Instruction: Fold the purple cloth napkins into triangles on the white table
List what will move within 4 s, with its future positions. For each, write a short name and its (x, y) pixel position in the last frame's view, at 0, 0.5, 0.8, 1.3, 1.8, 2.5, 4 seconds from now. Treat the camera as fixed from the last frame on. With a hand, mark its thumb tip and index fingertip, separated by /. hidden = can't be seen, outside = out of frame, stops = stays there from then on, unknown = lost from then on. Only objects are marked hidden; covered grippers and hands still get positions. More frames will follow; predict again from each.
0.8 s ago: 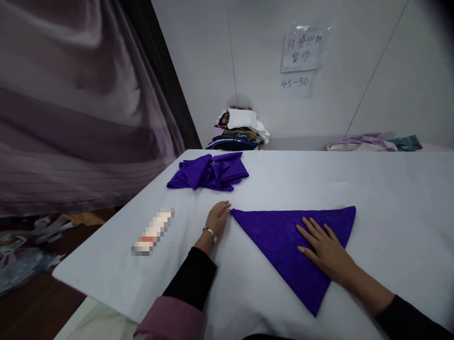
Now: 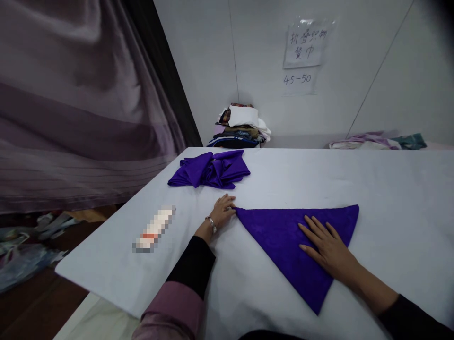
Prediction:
left hand: (234, 210)/(236, 211) (235, 207)/(234, 210) (246, 210)/(246, 203) (251, 213)/(248, 212) (250, 206)/(247, 206) (304, 253)/(296, 226) (305, 254)/(297, 227)

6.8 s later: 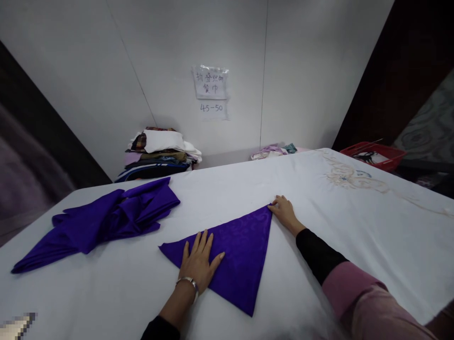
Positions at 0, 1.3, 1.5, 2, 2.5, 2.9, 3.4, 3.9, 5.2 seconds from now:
right hand: (269, 206)/(271, 206) (263, 216)/(262, 204) (261, 215)/(261, 202) (239, 271)/(230, 247) (239, 269)/(230, 247) (236, 271)/(228, 245) (235, 273)/(228, 241) (271, 204)/(272, 208) (274, 206)/(271, 204)

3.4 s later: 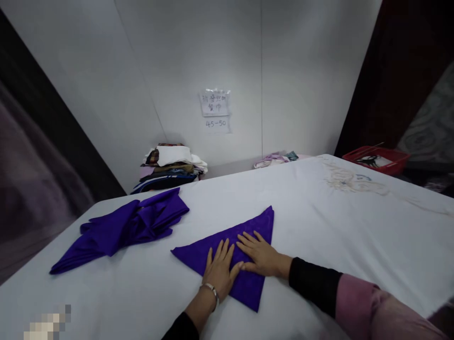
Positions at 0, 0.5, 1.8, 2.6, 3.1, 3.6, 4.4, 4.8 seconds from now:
left hand: (240, 261)/(234, 243) (265, 303)/(259, 296) (258, 306)/(258, 308) (206, 250)/(192, 241) (184, 243)/(179, 238) (203, 246)/(192, 239) (269, 309)/(265, 269) (268, 309)/(265, 270)
right hand: (241, 271)/(234, 243) (273, 208)/(274, 212) (276, 211)/(274, 209) (242, 266)/(236, 245) (242, 265)/(235, 245) (240, 264)/(235, 244) (245, 243)/(241, 229) (258, 219)/(257, 207)

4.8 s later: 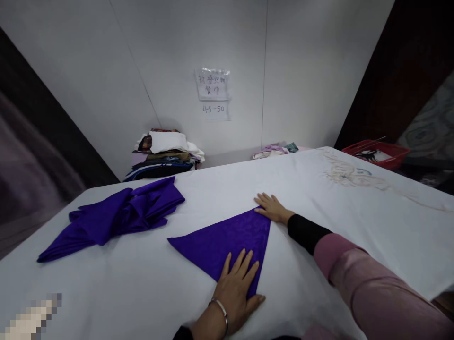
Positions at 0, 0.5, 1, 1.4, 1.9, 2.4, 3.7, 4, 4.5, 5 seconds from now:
left hand: (262, 299)/(261, 262) (267, 302)/(262, 264) (226, 257)/(222, 241) (186, 235)/(178, 227) (159, 239)/(165, 232) (167, 250)/(177, 233) (232, 260)/(232, 238) (252, 288)/(247, 251) (252, 288)/(250, 255) (240, 299)/(244, 265)
right hand: (256, 210)/(254, 199) (249, 221)/(248, 206) (239, 259)/(234, 237) unknown

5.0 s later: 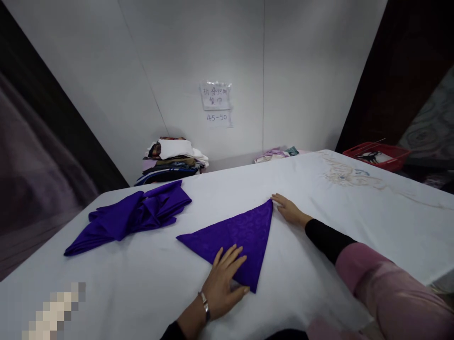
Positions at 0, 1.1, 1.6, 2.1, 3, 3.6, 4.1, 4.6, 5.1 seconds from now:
purple triangular cloth napkin: (235, 242) (229, 213) (231, 237) (236, 230) stops
left hand: (244, 287)/(247, 257) (218, 210)/(219, 214) unknown
right hand: (278, 206)/(270, 197) (279, 213)/(274, 215) (275, 220)/(270, 217) (242, 227)/(236, 215) (261, 232)/(261, 214) (276, 233)/(275, 214) (240, 230)/(239, 214) (287, 242)/(282, 225) (246, 229)/(243, 212)

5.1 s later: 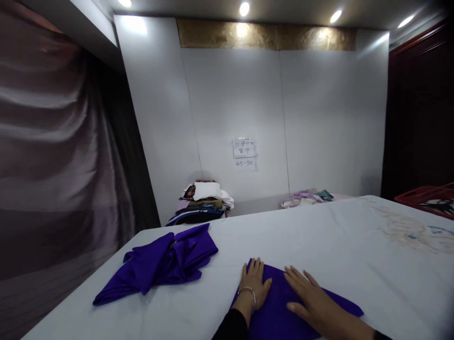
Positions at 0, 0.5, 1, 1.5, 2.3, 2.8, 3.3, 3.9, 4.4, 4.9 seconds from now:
left hand: (269, 278)/(263, 262) (268, 277)/(263, 263) (258, 263)/(252, 254) (265, 267)/(259, 256) (265, 317)/(252, 287) unknown
right hand: (289, 304)/(281, 274) (264, 285)/(262, 266) (264, 287)/(262, 266) (265, 288)/(262, 268) (263, 287)/(263, 267) (264, 288)/(263, 266) (264, 287)/(264, 267) (265, 287)/(266, 266) (247, 284)/(246, 265) (248, 282)/(247, 264)

